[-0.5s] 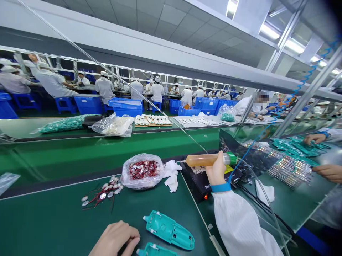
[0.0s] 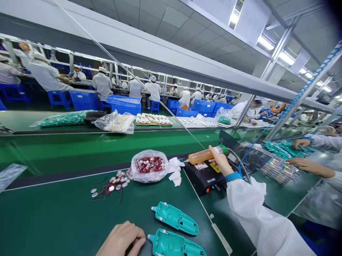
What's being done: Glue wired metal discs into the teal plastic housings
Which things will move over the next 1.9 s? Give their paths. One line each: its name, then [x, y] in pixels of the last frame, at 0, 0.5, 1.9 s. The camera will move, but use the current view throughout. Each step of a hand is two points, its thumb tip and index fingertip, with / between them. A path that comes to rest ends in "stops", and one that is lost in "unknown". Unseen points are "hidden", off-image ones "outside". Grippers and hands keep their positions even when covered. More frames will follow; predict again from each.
right hand: [210, 149]/[209, 155] [209, 153]/[214, 164] [193, 174]/[196, 184]

